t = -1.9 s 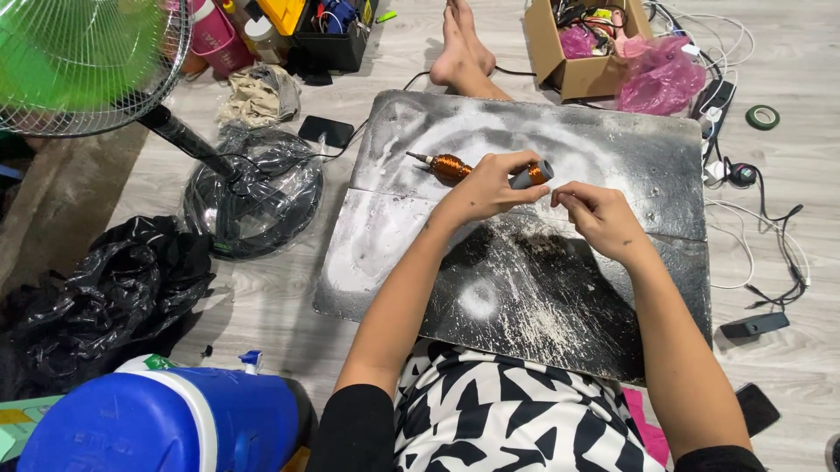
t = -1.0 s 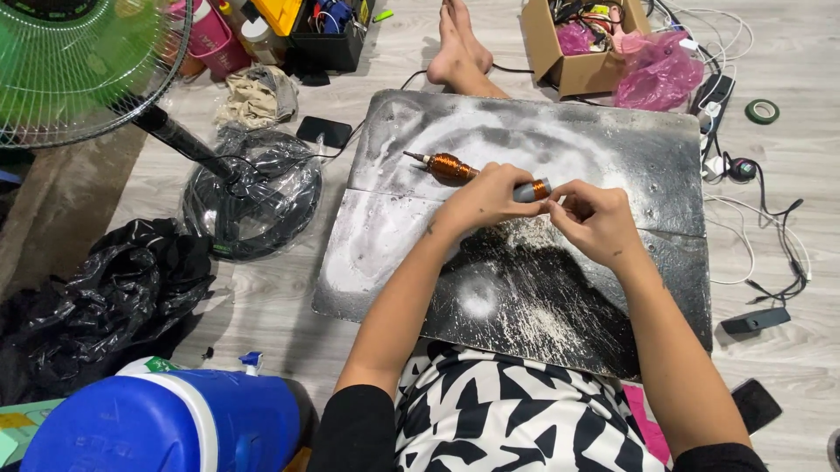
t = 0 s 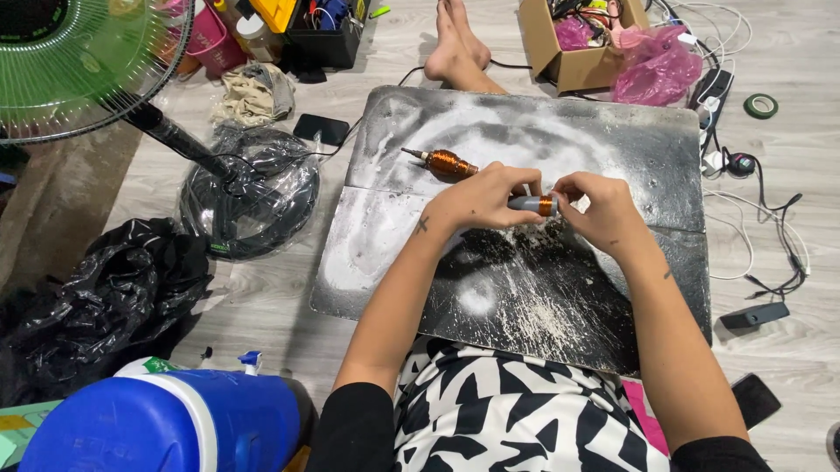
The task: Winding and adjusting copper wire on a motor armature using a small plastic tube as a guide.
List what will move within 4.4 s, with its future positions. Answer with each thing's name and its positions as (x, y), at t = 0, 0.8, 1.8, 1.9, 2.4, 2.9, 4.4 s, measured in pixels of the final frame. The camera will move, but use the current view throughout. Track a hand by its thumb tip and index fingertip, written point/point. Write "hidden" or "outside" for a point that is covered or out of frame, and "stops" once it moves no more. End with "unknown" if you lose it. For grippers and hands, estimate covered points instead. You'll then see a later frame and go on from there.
gray plastic tube wound with copper wire: (530, 205) (531, 176) (518, 166) (518, 166) (500, 149) (509, 154) (495, 152)
left hand: (535, 217)/(537, 204) (543, 186)/(540, 166) (544, 166)/(529, 169) (541, 165)/(526, 170) (524, 139)/(531, 156) (532, 147)/(534, 162) (520, 150)/(508, 166)
right hand: (561, 197)/(558, 190) (557, 188)/(558, 188) (558, 452)/(554, 436) (568, 463)/(565, 464) (570, 449)/(581, 467) (557, 182)/(556, 168) (710, 174)/(713, 162)

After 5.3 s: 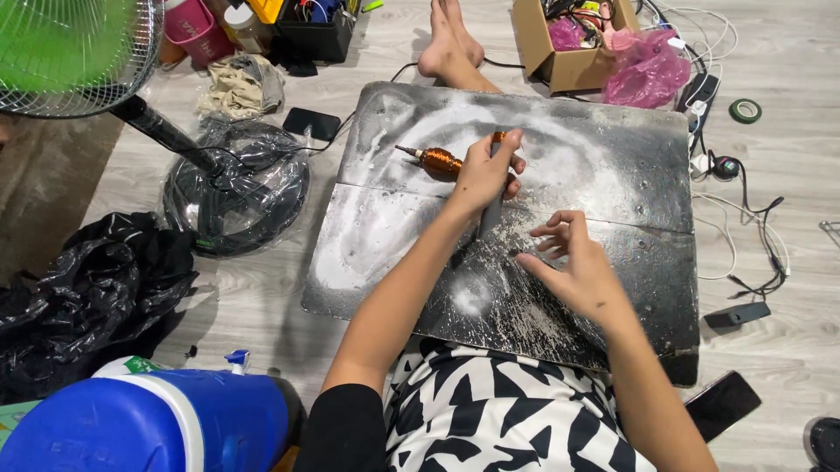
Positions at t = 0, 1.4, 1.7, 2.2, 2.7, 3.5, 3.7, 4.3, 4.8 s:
gray plastic tube wound with copper wire: (496, 164) (528, 168) (528, 168) (528, 170) (533, 175) (531, 170) (531, 172) (532, 181) (533, 173)
left hand: (519, 130)/(519, 151) (557, 163)/(549, 175) (556, 168)/(551, 179) (553, 174)/(552, 184) (559, 176)/(555, 192) (556, 169)/(550, 169) (564, 172)/(557, 168) (564, 187)/(569, 174) (563, 177)/(552, 176)
right hand: (523, 255)/(551, 225) (580, 182)/(573, 164) (567, 179)/(565, 177) (576, 182)/(574, 177) (568, 186)/(561, 184) (541, 198)/(543, 194) (551, 198)/(551, 195) (560, 201)/(555, 202) (563, 201)/(564, 198)

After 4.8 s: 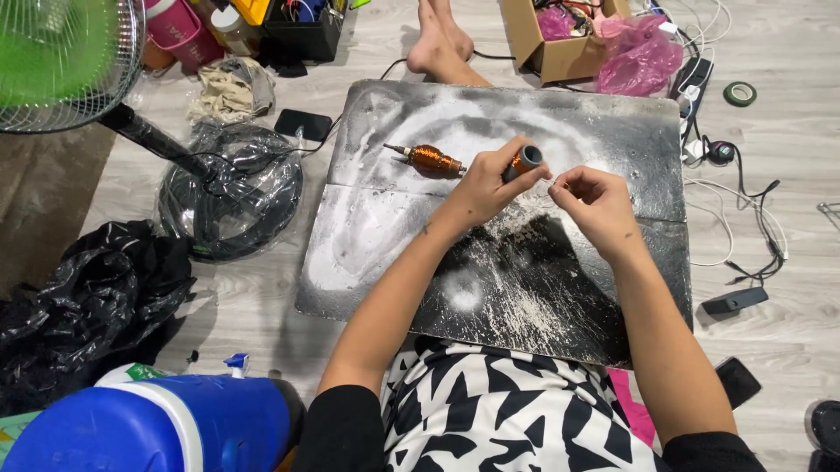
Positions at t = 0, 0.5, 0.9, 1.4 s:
gray plastic tube wound with copper wire: (517, 167) (507, 154) (504, 152) (515, 163)
left hand: (547, 168)/(537, 168) (535, 152)/(528, 162) (531, 147)/(524, 161) (543, 163)/(531, 175)

